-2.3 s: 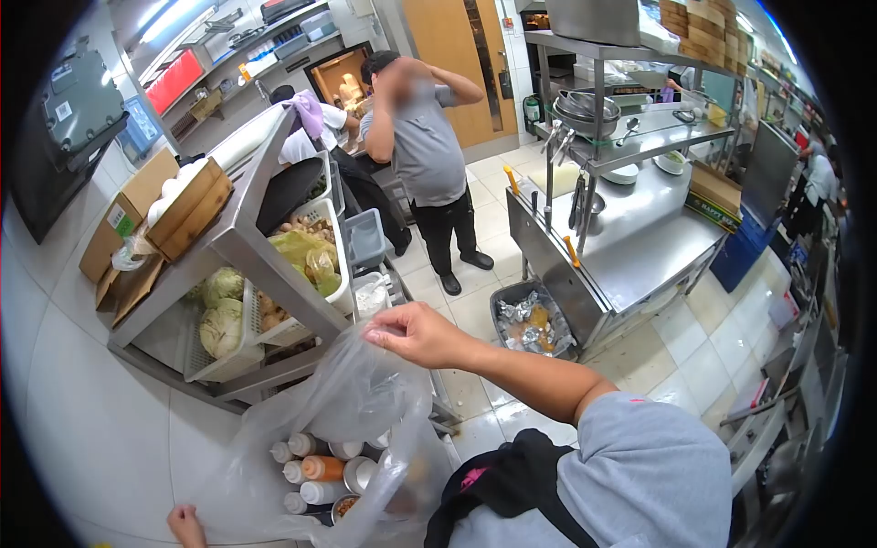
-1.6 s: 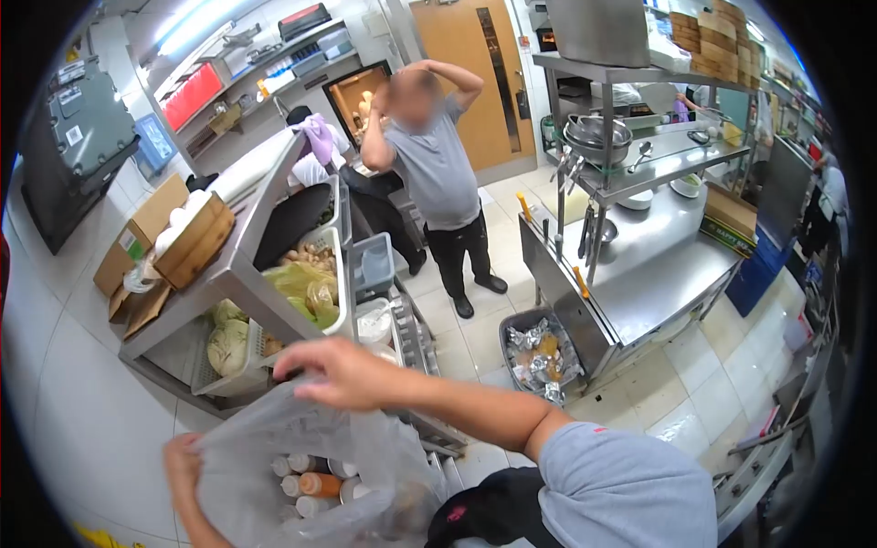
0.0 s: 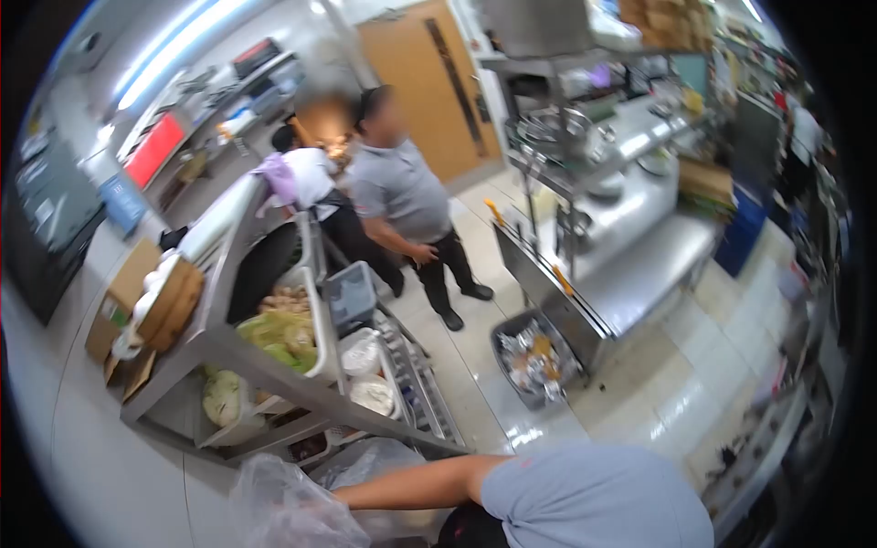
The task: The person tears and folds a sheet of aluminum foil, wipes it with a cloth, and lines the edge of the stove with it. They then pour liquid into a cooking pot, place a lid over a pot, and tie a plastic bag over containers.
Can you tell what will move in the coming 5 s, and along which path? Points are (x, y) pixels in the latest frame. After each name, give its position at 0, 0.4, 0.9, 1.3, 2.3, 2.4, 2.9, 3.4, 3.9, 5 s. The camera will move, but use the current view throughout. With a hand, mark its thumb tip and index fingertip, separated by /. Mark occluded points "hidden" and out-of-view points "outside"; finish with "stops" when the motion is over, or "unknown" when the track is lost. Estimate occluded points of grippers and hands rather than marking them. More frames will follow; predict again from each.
large clear plastic bag: (315, 499) (317, 535) (298, 525) (318, 516) (310, 532) (319, 521) (327, 533) outside outside (350, 533)
left hand: outside/(237, 537) outside outside/(240, 547) (299, 543)/(294, 532) (294, 528)/(305, 516) (287, 531)/(293, 516) (293, 546)/(272, 537) outside outside outside
right hand: (308, 535)/(282, 500) outside/(292, 523) (305, 542)/(293, 527) outside outside outside outside outside (304, 546)/outside outside/(295, 547)

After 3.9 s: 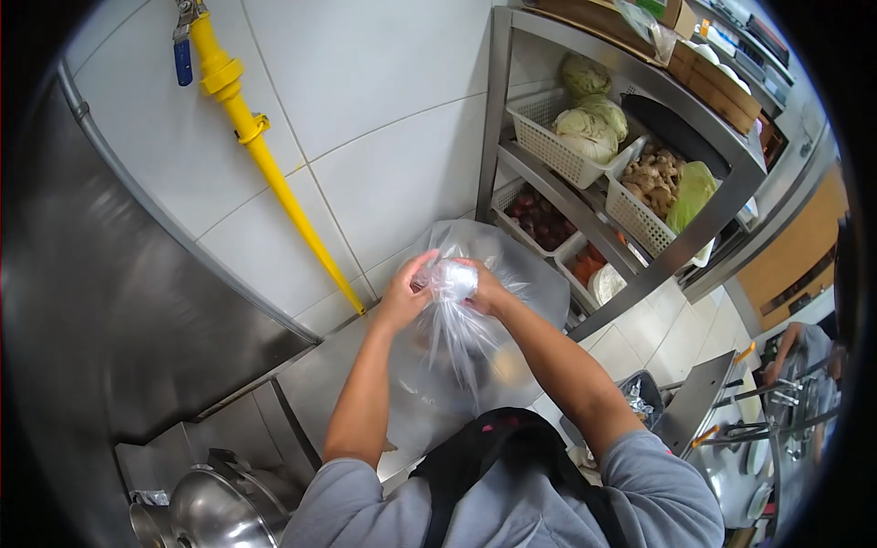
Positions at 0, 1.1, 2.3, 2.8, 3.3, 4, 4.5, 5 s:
large clear plastic bag: (469, 326) (494, 321) hidden hidden hidden hidden outside hidden
left hand: (434, 274)/(433, 265) (430, 282)/(413, 256) unknown

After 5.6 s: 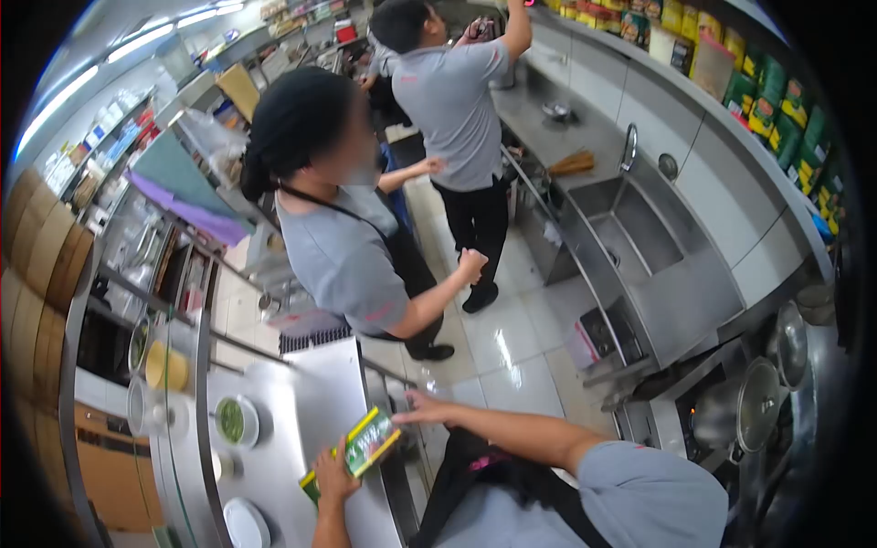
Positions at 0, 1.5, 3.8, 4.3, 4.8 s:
green and yellow foil box: (352, 455) (165, 152) (150, 135) hidden hidden
left hand: (357, 470)/(342, 434) (147, 148)/(154, 145) (138, 129)/(132, 138) unknown
right hand: (395, 417)/(405, 391) (307, 153)/(308, 153) (328, 153)/(335, 159) unknown

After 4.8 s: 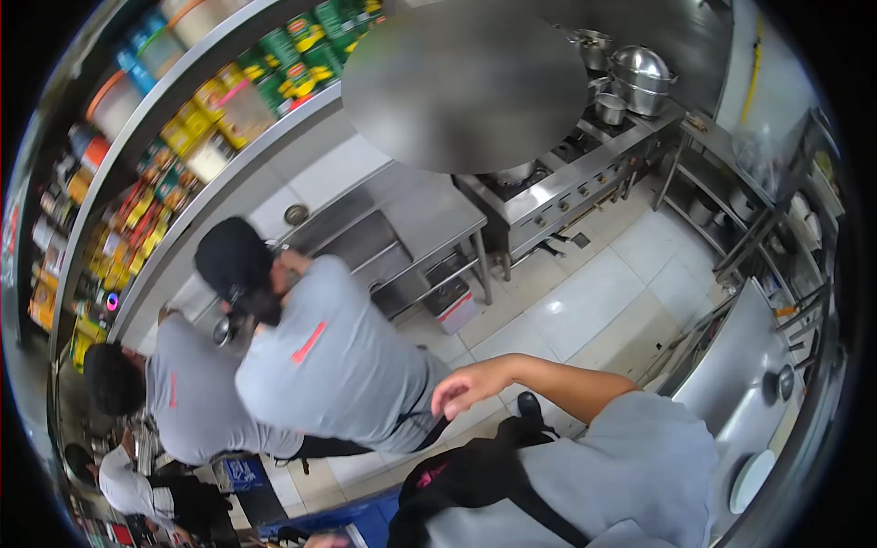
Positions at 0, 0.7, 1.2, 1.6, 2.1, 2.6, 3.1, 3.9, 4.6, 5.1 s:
left hand: (344, 525)/(343, 507) (497, 353)/(495, 358) (533, 257)/(531, 263) (621, 239)/(622, 243) (733, 256)/(733, 261) (785, 264)/(786, 272) (750, 249)/(751, 256) (730, 237)/(728, 241) unknown
right hand: (459, 393)/(450, 393) (596, 284)/(593, 286) (639, 367)/(635, 373) (692, 335)/(688, 339) unknown

